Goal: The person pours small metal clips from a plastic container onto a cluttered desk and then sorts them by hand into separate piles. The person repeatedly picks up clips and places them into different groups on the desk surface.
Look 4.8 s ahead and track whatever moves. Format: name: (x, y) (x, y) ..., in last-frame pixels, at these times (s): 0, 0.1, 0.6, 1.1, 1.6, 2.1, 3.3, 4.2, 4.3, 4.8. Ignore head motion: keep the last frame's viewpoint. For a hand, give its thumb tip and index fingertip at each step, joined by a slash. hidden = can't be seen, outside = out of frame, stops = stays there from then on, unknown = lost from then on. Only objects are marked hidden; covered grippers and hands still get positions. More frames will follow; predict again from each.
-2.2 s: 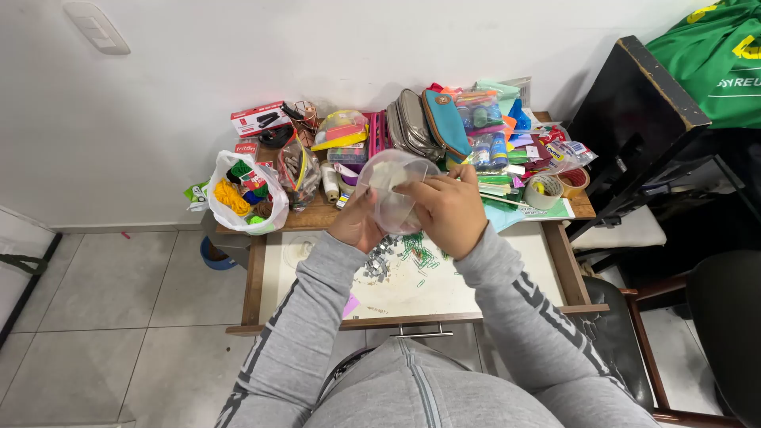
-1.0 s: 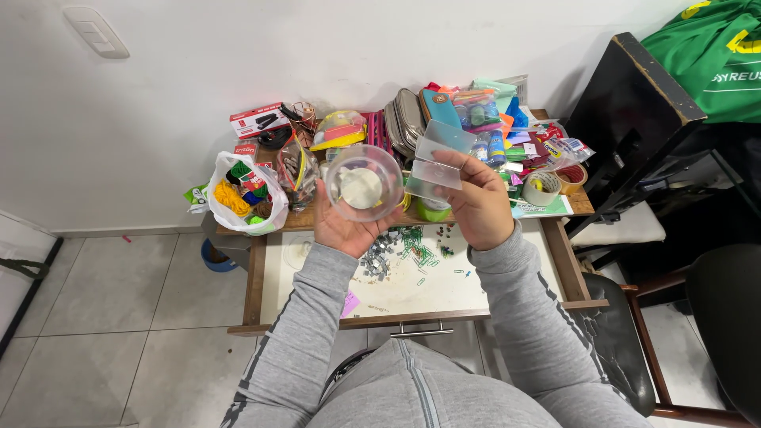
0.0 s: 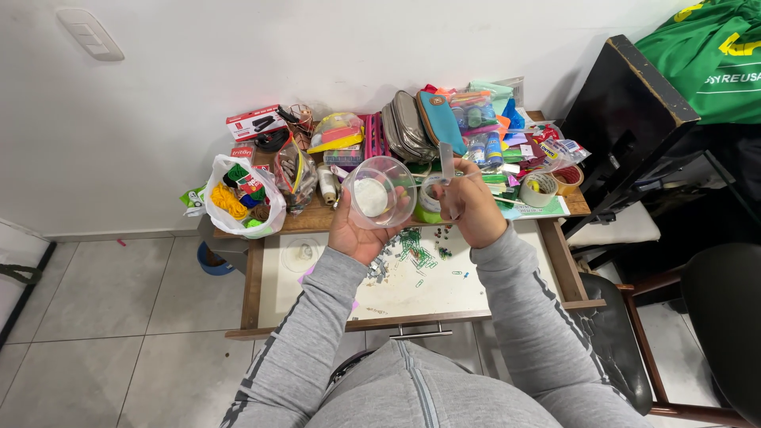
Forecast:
clear round plastic container: (380, 193) (384, 193) (367, 183) (362, 181) (358, 194) (377, 208) (385, 215) (377, 207) (381, 209) (373, 185)
translucent plastic cross divider: (447, 176) (444, 175) (430, 178) (423, 186) (439, 176) (426, 173) (421, 166) (419, 170) (420, 170) (446, 153)
left hand: (344, 188)/(383, 180) (348, 190)/(387, 181) (323, 186)/(379, 166) (318, 189)/(370, 161) (308, 204)/(370, 160) (324, 212)/(379, 177) (332, 213)/(387, 185) (323, 200)/(385, 177) (326, 206)/(383, 182) (332, 182)/(367, 165)
right hand: (444, 183)/(449, 164) (443, 182)/(438, 161) (457, 183)/(442, 173) (429, 188)/(425, 175) (446, 179)/(445, 169) (436, 181)/(428, 167) (421, 182)/(418, 159) (433, 189)/(417, 168) (433, 186)/(418, 167) (462, 164)/(448, 156)

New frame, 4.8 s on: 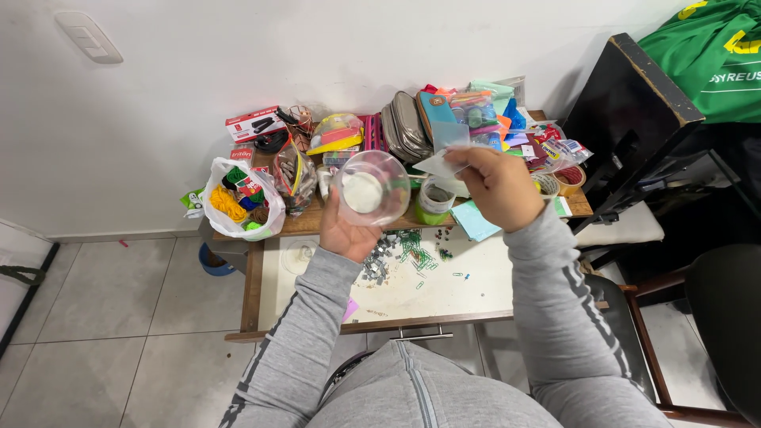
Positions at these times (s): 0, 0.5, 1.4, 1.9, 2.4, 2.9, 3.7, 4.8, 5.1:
clear round plastic container: (372, 188) (381, 186) (397, 192) (390, 204) (390, 225) (390, 267) (439, 216) (328, 217) (321, 210)
translucent plastic cross divider: (446, 156) (403, 186) (393, 191) (389, 204) (390, 226) (390, 268) (439, 218) (328, 218) (320, 210)
left hand: (331, 185)/(366, 167) (366, 185)/(379, 161) (374, 193)/(392, 171) (345, 189)/(391, 182) (388, 224)/(378, 207) (389, 261)/(377, 253) (436, 237)/(415, 205) (338, 244)/(315, 202) (329, 236)/(303, 198)
right hand: (462, 167)/(448, 159) (428, 195)/(409, 189) (405, 202)/(390, 192) (411, 194)/(412, 165) (401, 217)/(402, 195) (403, 277)/(410, 258) (457, 215)/(457, 216) (369, 230)/(353, 212) (369, 225)/(357, 212)

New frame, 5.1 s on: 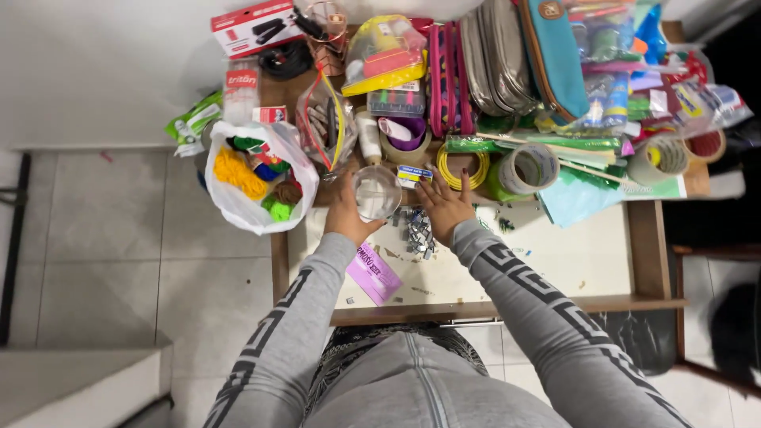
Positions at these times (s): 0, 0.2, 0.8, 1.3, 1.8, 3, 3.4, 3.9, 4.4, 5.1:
clear round plastic container: (375, 193) (376, 188) (391, 185) stops
translucent plastic cross divider: (373, 194) (376, 189) (391, 186) stops
small blue and yellow staple box: (414, 177) (417, 182) (427, 190) stops
small strip of metal staples: hidden hidden hidden (425, 238) (421, 209) hidden hidden hidden hidden hidden
small strip of metal staples: hidden hidden hidden hidden hidden (428, 250) (428, 234) (407, 199) hidden hidden
left hand: (383, 223)/(346, 170) (378, 220)/(348, 164) (380, 219)/(361, 170) stops
right hand: (435, 210)/(417, 188) (443, 210)/(428, 187) (442, 247)/(440, 238) (425, 237)/(434, 234) (423, 210)/(427, 205) (431, 249)/(433, 241) (427, 236)/(430, 230) (411, 202)/(410, 189) (429, 244)/(427, 240) (430, 261)/(433, 255)

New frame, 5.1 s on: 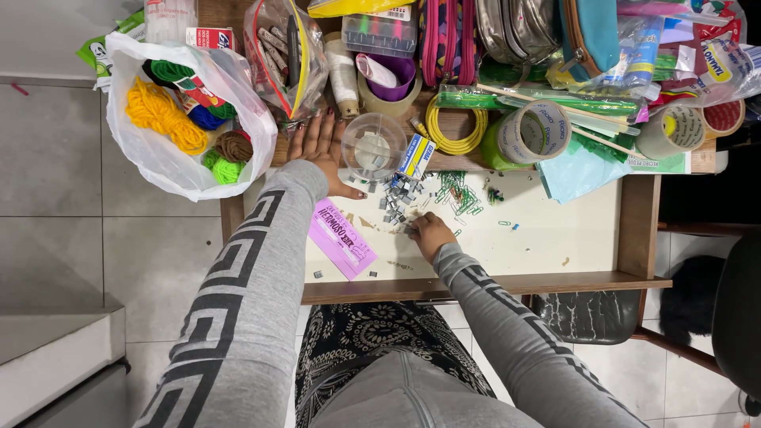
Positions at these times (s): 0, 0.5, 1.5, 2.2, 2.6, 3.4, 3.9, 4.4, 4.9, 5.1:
small strip of metal staples: (408, 229) (411, 223) (384, 158) hidden hidden hidden hidden hidden hidden hidden
small strip of metal staples: (372, 273) (372, 273) (372, 273) (375, 265) (399, 181) hidden hidden hidden hidden hidden
small strip of metal staples: (317, 275) (317, 275) (317, 275) (317, 275) (317, 275) (324, 268) (327, 265) (332, 260) (390, 162) (396, 162)
left hand: (364, 198)/(337, 122) (364, 197)/(337, 123) (361, 191)/(338, 123) (360, 196)/(340, 121) (358, 198)/(337, 123) (288, 265)/(272, 227) (249, 320)/(228, 287) (262, 322)/(246, 284) (304, 273)/(286, 231) (322, 258)/(304, 216)
right hand: (412, 234)/(416, 227) (417, 228)/(418, 224) (392, 177)/(387, 171) (379, 272)/(375, 269) (402, 188)/(398, 175) (345, 267)/(343, 259) (335, 254)/(339, 247) (332, 261)/(337, 253) (389, 168)/(394, 153) (394, 164)/(399, 140)

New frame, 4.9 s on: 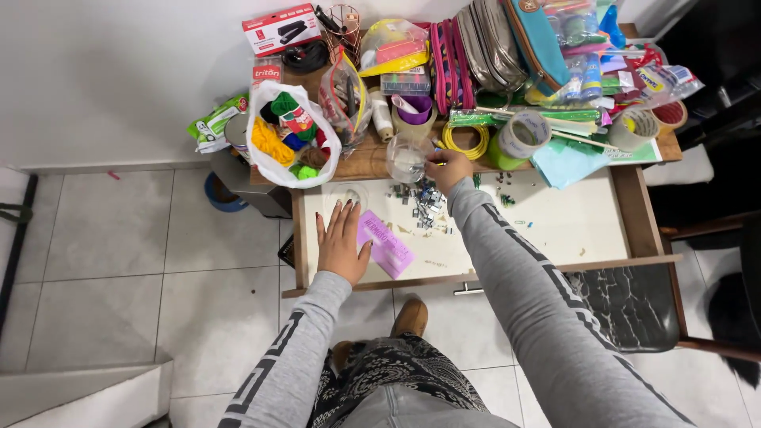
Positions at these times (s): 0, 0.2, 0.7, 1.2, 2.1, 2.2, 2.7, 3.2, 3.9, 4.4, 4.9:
small strip of metal staples: hidden hidden (451, 228) (447, 229) (427, 155) (427, 158) hidden hidden hidden hidden hidden
small strip of metal staples: hidden hidden hidden hidden hidden hidden hidden (452, 237) (449, 236) (443, 216) (424, 158)
left hand: (370, 243)/(358, 207) (382, 234)/(369, 197) (395, 231)/(374, 204) (382, 250)/(361, 223) (380, 252)/(363, 229) stops
right hand: (425, 168)/(427, 158) (428, 164)/(430, 148) (452, 213)/(452, 208) (452, 231)/(452, 229) (427, 160)/(429, 155) (428, 164)/(429, 158) (453, 227)/(455, 222) (456, 236)/(456, 234) (451, 237)/(458, 239) (440, 220)/(446, 223) (427, 160)/(422, 155)

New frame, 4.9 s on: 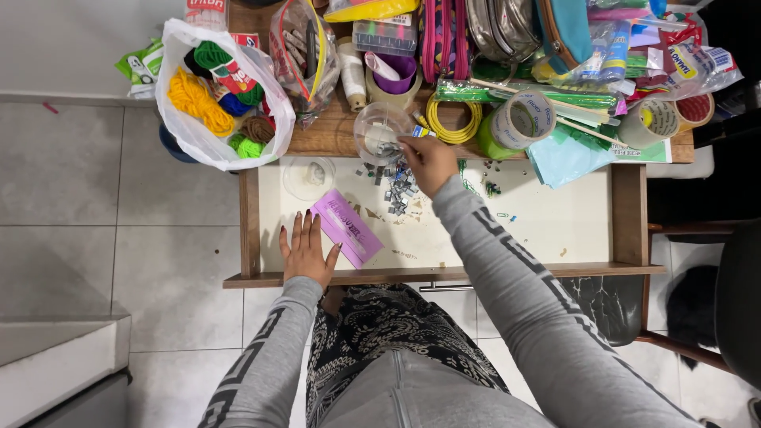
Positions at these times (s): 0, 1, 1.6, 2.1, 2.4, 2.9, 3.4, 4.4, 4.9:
small metal thumbtack: (525, 241) (528, 241) (524, 232) (429, 138) (407, 120) hidden hidden hidden hidden
small blue push pin: (512, 218) (512, 218) (512, 218) (512, 218) (512, 218) (512, 218) (512, 218) (438, 161) (414, 121)
right hand: (401, 146)/(396, 138) (532, 242)/(533, 241) (525, 233)/(524, 235) (429, 142)/(432, 137) (403, 127)/(407, 122) (457, 177)/(454, 167) (520, 216)/(526, 220) (439, 161)/(443, 158) (415, 130)/(416, 118)

